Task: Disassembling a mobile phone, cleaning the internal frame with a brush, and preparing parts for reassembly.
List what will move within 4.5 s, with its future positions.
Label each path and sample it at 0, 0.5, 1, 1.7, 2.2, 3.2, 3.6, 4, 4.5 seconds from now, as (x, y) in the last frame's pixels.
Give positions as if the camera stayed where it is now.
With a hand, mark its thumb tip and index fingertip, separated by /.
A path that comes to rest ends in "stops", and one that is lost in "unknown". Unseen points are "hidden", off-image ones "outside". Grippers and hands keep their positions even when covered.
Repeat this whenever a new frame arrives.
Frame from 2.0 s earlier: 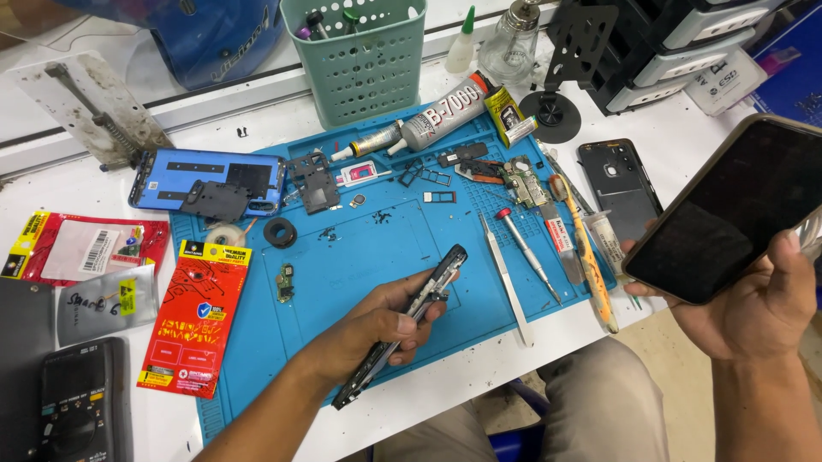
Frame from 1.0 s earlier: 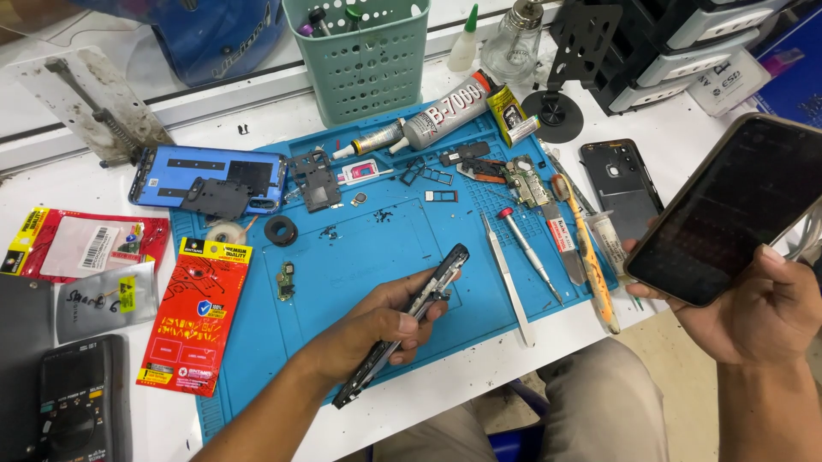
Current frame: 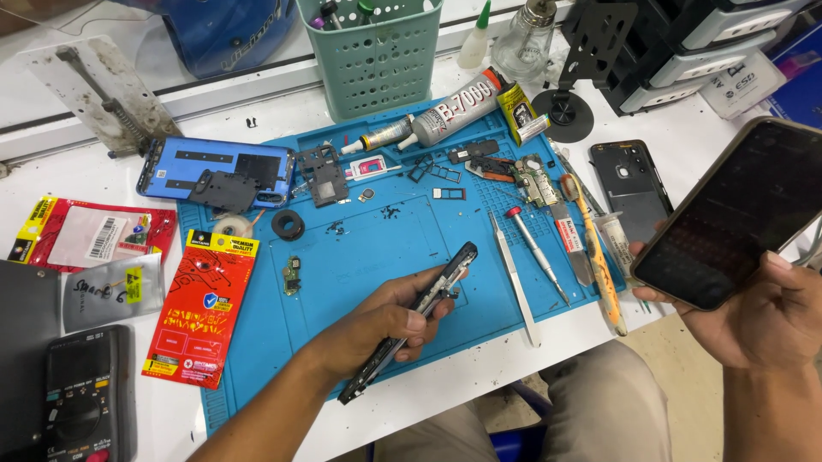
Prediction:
right hand: (770, 261)/(699, 204) (760, 264)/(694, 205) (748, 271)/(696, 206) (724, 270)/(685, 211) (767, 252)/(692, 205) (687, 303)/(674, 235) (692, 304)/(677, 226) (692, 304)/(681, 224) (683, 298)/(685, 227)

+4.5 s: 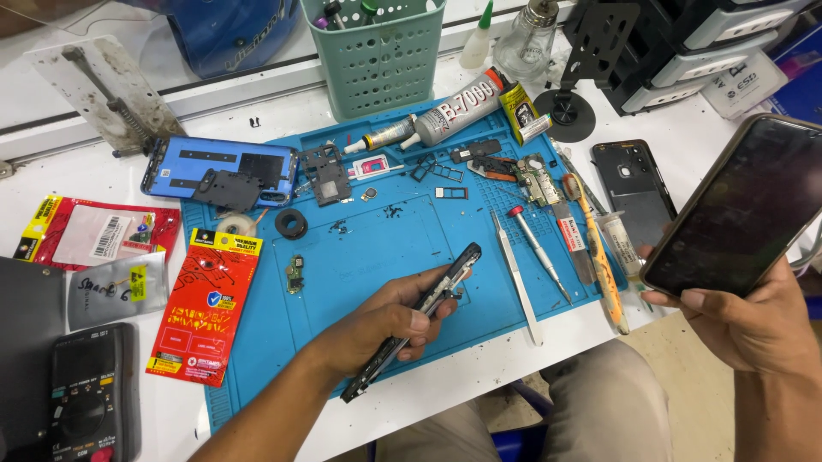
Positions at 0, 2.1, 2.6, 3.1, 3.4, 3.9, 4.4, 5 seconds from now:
opened phone frame with battery: (412, 322) (410, 320) (413, 320) (413, 321) (413, 320) (414, 321) (415, 319) (408, 304)
black smartphone in a case: (741, 210) hidden (738, 245) (740, 244) (742, 243) hidden hidden (717, 216)
left hand: (427, 319)/(473, 268) (421, 326)/(470, 274) (427, 315)/(471, 272) (428, 315)/(471, 268) (427, 315)/(471, 273) (428, 314)/(472, 271) (429, 315)/(473, 277) (420, 303)/(456, 254)

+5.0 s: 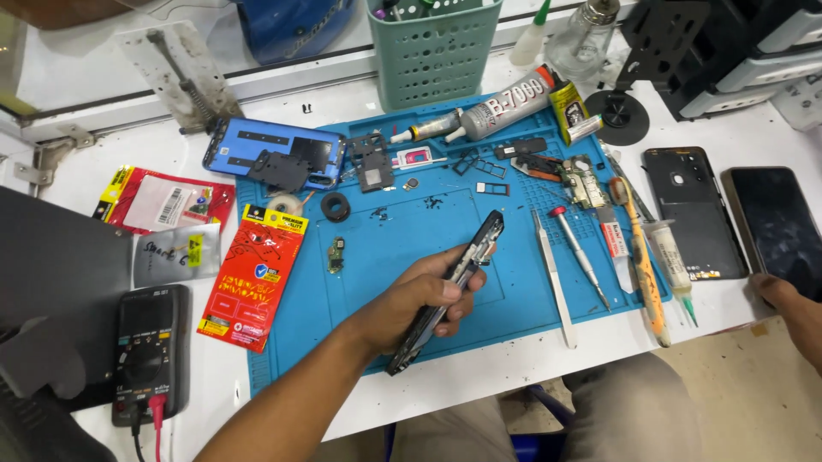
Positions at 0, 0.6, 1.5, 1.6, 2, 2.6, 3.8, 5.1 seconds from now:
opened phone frame with battery: (446, 293) (444, 288) (445, 299) (445, 300) (448, 302) (447, 292) (447, 295) (450, 311)
black smartphone in a case: (780, 234) (669, 224) stops
left hand: (459, 292)/(496, 249) (458, 303)/(489, 247) (454, 312)/(483, 290) (456, 315)/(480, 297) (456, 310)/(480, 298) (458, 296)/(479, 295) (459, 309)/(476, 300) (465, 313)/(491, 313)
right hand: (756, 273)/(776, 286) (603, 300)/(649, 247) (474, 279)/(476, 258) (474, 278)/(477, 261) (483, 282)/(486, 275) (484, 284)/(493, 283) (491, 264)/(499, 269) (495, 272)/(498, 256)

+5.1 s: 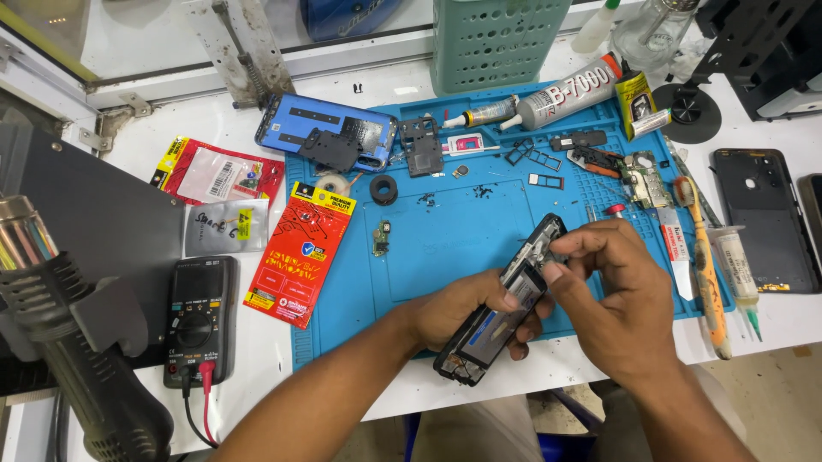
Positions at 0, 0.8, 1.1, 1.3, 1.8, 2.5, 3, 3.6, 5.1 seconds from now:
opened phone frame with battery: (501, 302) (499, 276) (501, 276) (501, 278) (499, 277) (499, 276) (498, 273) (494, 270) (487, 264)
left hand: (519, 304)/(544, 306) (500, 267)/(546, 283) (506, 271)/(543, 285) (506, 271)/(542, 286) (505, 268)/(538, 264) (510, 269)/(540, 279) (506, 263)/(539, 274) (498, 258)/(527, 245) (493, 261)/(519, 246)
right hand: (552, 265)/(557, 248) (489, 357)/(487, 319) (476, 356)/(472, 319) (480, 352)/(471, 322) (481, 353)/(478, 322) (483, 356)/(482, 334) (486, 356)/(476, 332) (485, 336)/(479, 329) (482, 335)/(481, 324)

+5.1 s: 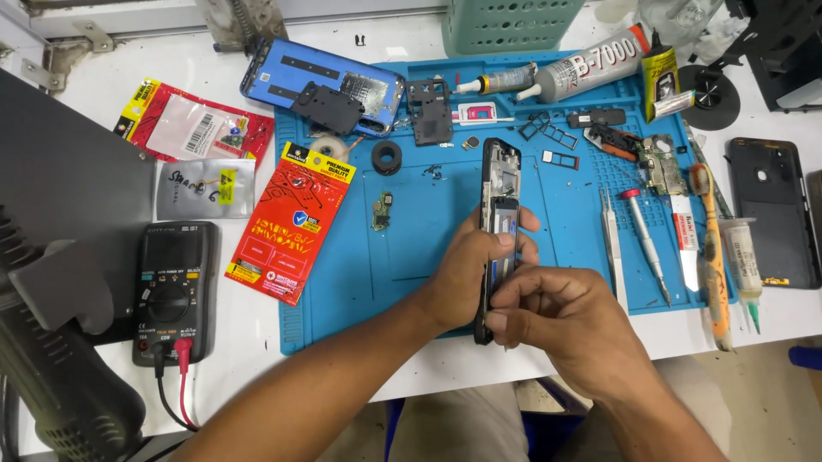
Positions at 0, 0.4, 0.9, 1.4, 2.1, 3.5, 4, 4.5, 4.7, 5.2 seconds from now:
opened phone frame with battery: (498, 243) (498, 241) (495, 238) (493, 237) (495, 246) (501, 259) stops
left hand: (507, 240)/(534, 225) (506, 237)/(534, 227) (505, 235)/(533, 226) (506, 234)/(532, 224) (515, 240)/(544, 230) (521, 217)/(537, 296) (520, 218)/(525, 306) (518, 214)/(523, 299) (519, 216)/(527, 299) (517, 218)/(527, 305)
right hand: (491, 318)/(490, 306) (486, 316)/(489, 309) (485, 316)/(487, 308) (484, 313)/(485, 308) (485, 304)/(494, 307) (508, 272)/(513, 284) (518, 260)/(514, 275) (510, 270)/(514, 277) (512, 268)/(513, 278) (522, 252)/(518, 274)

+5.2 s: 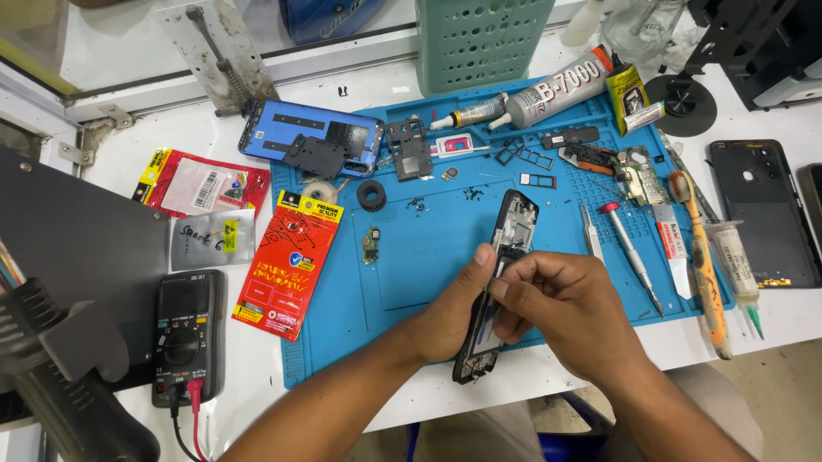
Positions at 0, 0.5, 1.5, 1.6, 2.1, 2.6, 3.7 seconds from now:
opened phone frame with battery: (496, 287) (495, 291) (489, 310) (489, 308) (455, 309) (468, 315) (484, 299)
left hand: (484, 249)/(505, 330) (485, 250)/(514, 324) (499, 281)/(567, 282) (499, 279)/(564, 284) (496, 287)/(509, 275) (527, 299)/(531, 273) (241, 217)/(228, 199)
right hand: (497, 279)/(496, 301) (503, 273)/(499, 293) (615, 308)/(609, 284) (623, 310)/(621, 287) (664, 333)/(666, 315) (668, 333)/(671, 322) (691, 327)/(702, 310)

